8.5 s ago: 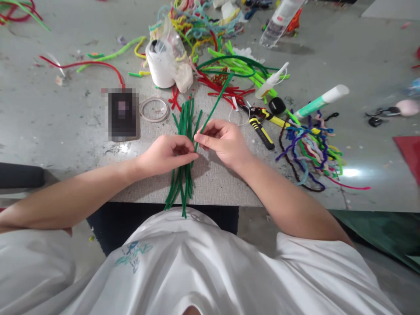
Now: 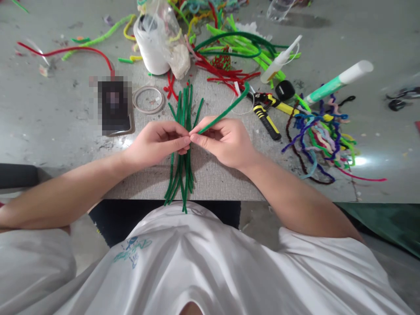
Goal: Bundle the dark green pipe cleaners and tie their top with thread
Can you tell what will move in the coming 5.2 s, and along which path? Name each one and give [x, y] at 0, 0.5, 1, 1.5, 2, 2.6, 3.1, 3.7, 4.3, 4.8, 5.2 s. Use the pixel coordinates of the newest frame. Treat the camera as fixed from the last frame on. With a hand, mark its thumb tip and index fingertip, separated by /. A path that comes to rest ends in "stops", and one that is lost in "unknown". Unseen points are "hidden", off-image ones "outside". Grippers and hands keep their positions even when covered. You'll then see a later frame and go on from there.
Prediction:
curved dark green pipe cleaner: [205, 129] [203, 131] [200, 132] [199, 133] [195, 134] [190, 136] [187, 140] [185, 144] [182, 149] [180, 152] [175, 153]
left hand: [198, 142]/[189, 146] [196, 142]/[186, 145] [199, 143]/[188, 148] [196, 141]/[188, 147] [198, 143]/[187, 150] [199, 142]/[186, 149] [192, 146]/[181, 151] [196, 147]/[184, 152] stops
right hand: [178, 140]/[187, 143] [179, 136]/[186, 139] [179, 138]/[188, 142] [179, 136]/[188, 141] [180, 137]/[189, 143] [181, 138]/[191, 143] [180, 137]/[192, 143] [180, 134]/[192, 142] [182, 132]/[189, 136] [183, 129]/[190, 134] [179, 132]/[191, 137]

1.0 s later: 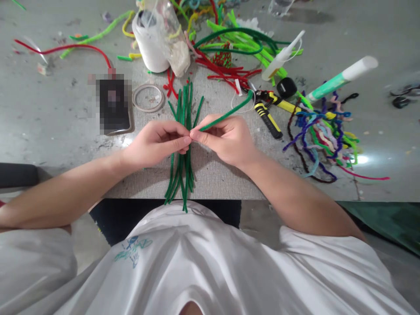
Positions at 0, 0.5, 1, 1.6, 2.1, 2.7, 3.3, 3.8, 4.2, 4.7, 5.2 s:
curved dark green pipe cleaner: [201, 130] [199, 131] [196, 132] [190, 135] [187, 139] [185, 142] [182, 148] [180, 151] [176, 152] [172, 153] [169, 151]
right hand: [179, 136]/[189, 141] [179, 135]/[188, 140] [180, 135]/[189, 141] [181, 137]/[191, 142] [180, 136]/[193, 142] [180, 133]/[192, 141] [182, 130]/[190, 135] [183, 128]/[191, 133] [179, 131]/[191, 135] [179, 131]/[189, 136] [181, 126]/[192, 134]

